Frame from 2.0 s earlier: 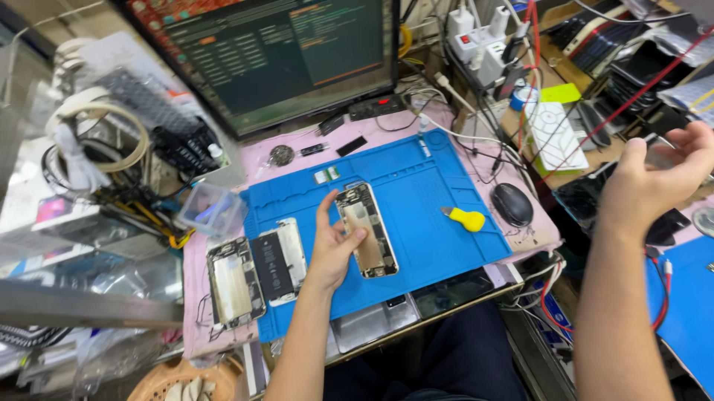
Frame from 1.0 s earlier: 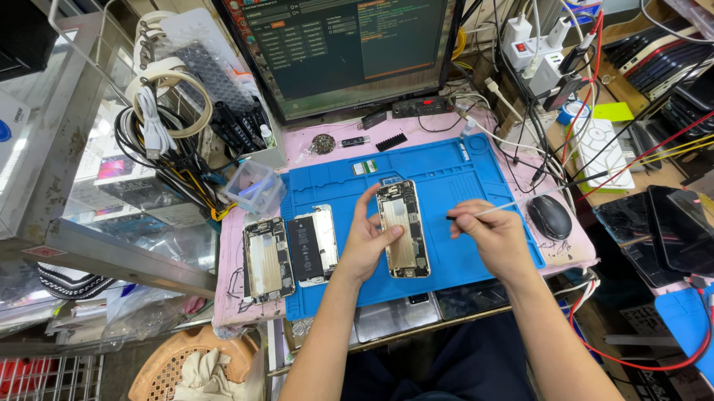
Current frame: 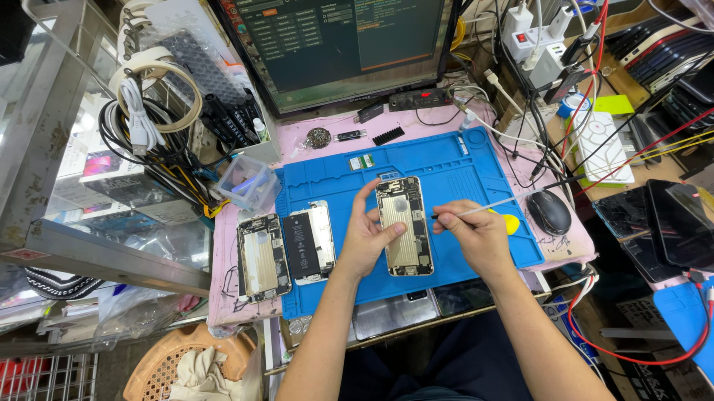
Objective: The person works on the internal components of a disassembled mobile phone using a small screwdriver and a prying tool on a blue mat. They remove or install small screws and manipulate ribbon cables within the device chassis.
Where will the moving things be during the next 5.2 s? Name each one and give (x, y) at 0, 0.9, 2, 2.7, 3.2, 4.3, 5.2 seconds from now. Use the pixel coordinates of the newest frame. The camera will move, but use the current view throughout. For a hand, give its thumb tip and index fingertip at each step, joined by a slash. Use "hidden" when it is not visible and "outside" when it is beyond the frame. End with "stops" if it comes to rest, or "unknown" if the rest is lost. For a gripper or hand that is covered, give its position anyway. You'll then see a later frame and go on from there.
ejector pin with long white plastic tail: (474, 209) (474, 210) hidden (667, 187) stops
small metal SIM tray: hidden hidden hidden (417, 214) (418, 216) (465, 189) (465, 189)
right hand: (442, 217)/(435, 210) (438, 217)/(433, 208) (530, 213)/(531, 203) (425, 214)/(421, 209) (428, 214)/(424, 208) (476, 175)/(479, 168) (422, 255)/(422, 249)

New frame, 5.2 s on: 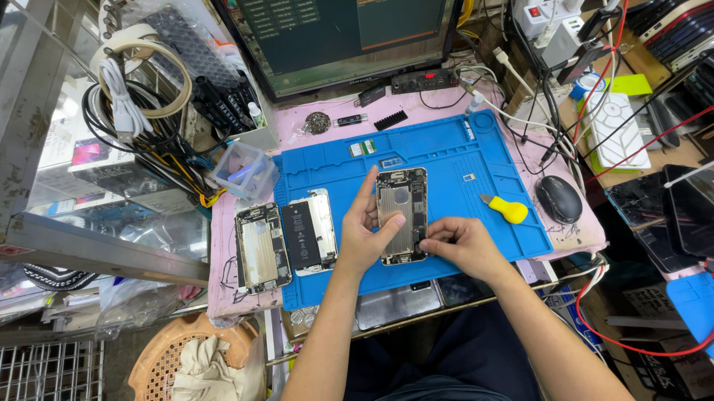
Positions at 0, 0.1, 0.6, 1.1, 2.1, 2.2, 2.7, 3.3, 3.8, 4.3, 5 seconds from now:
left hand: (401, 218)/(373, 167) (402, 218)/(373, 167) (402, 217)/(372, 165) (399, 216)/(371, 166) (384, 214)/(372, 184) (384, 217)/(372, 190) (383, 220)/(371, 194) (383, 221)/(373, 195) (384, 222)/(375, 192) (385, 222)/(380, 196) (383, 225)/(377, 200)
right hand: (424, 246)/(424, 239) (425, 246)/(424, 239) (428, 247)/(427, 240) (431, 245)/(427, 237) (467, 204)/(461, 185) (468, 204)/(461, 186) (469, 206)/(462, 187) (471, 207)/(463, 188) stops

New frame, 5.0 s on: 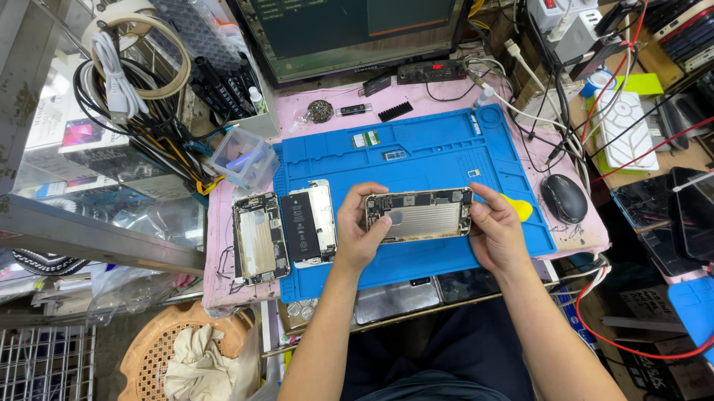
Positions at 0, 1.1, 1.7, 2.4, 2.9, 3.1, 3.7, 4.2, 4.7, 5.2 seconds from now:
left hand: (389, 218)/(383, 193) (356, 202)/(377, 184) (350, 203)/(377, 184) (399, 212)/(393, 187) (415, 214)/(404, 198) (416, 214)/(404, 198) (415, 212)/(405, 198) (410, 216)/(405, 202) stops
right hand: (476, 207)/(472, 186) (476, 202)/(473, 183) (479, 203)/(477, 184) (475, 204)/(471, 185) (467, 208)/(464, 190) (468, 207)/(465, 189) (469, 207)/(466, 190) (456, 210)/(453, 195) (435, 213)/(429, 204) (431, 217)/(423, 207)

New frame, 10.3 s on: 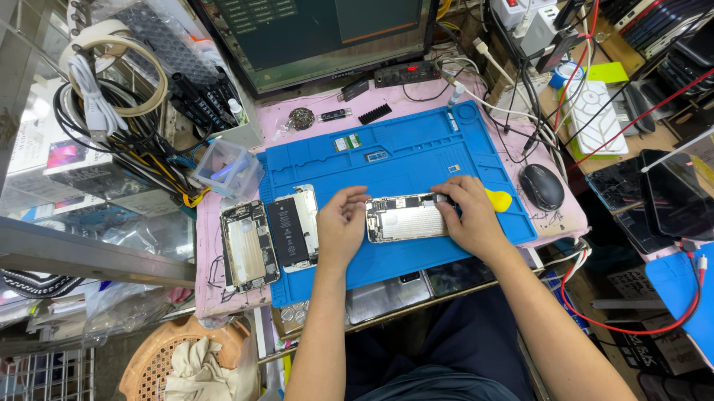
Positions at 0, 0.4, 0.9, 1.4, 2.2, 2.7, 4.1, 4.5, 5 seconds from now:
left hand: (361, 203)/(364, 188) (363, 201)/(360, 186) (363, 201)/(358, 188) (364, 200)/(357, 187) (366, 201)/(360, 187) (377, 211)/(374, 201) (375, 215)/(374, 205) (372, 213)/(370, 198) (371, 209)/(372, 204)
right hand: (440, 203)/(434, 188) (417, 212)/(414, 199) (416, 211)/(419, 198) (423, 205)/(412, 192) (415, 206)/(408, 192) (414, 207)/(416, 186) (410, 209)/(413, 192) (411, 208)/(412, 191) (411, 205)/(415, 198)

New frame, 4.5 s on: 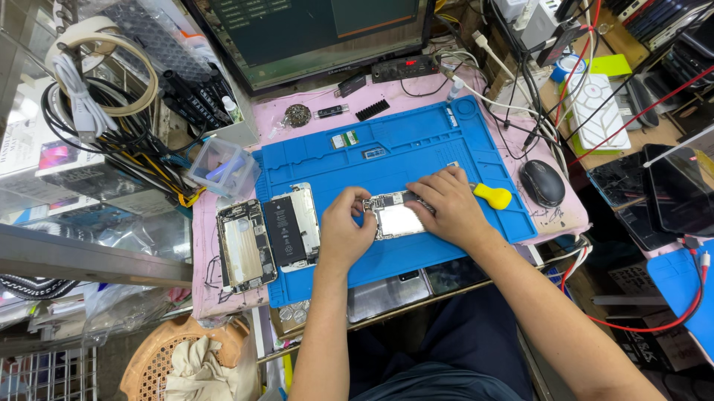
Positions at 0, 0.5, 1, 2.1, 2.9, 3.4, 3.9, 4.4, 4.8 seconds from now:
small phone camera module: (367, 205) (364, 204) (343, 201) hidden (337, 163) stops
left hand: (369, 211)/(367, 196) (369, 207)/(369, 202) (351, 196)/(349, 189) (337, 169)/(335, 142) (359, 198)/(351, 183) (365, 203)/(363, 197) (364, 203)/(362, 197) (367, 218)/(362, 199) (366, 215)/(364, 196)

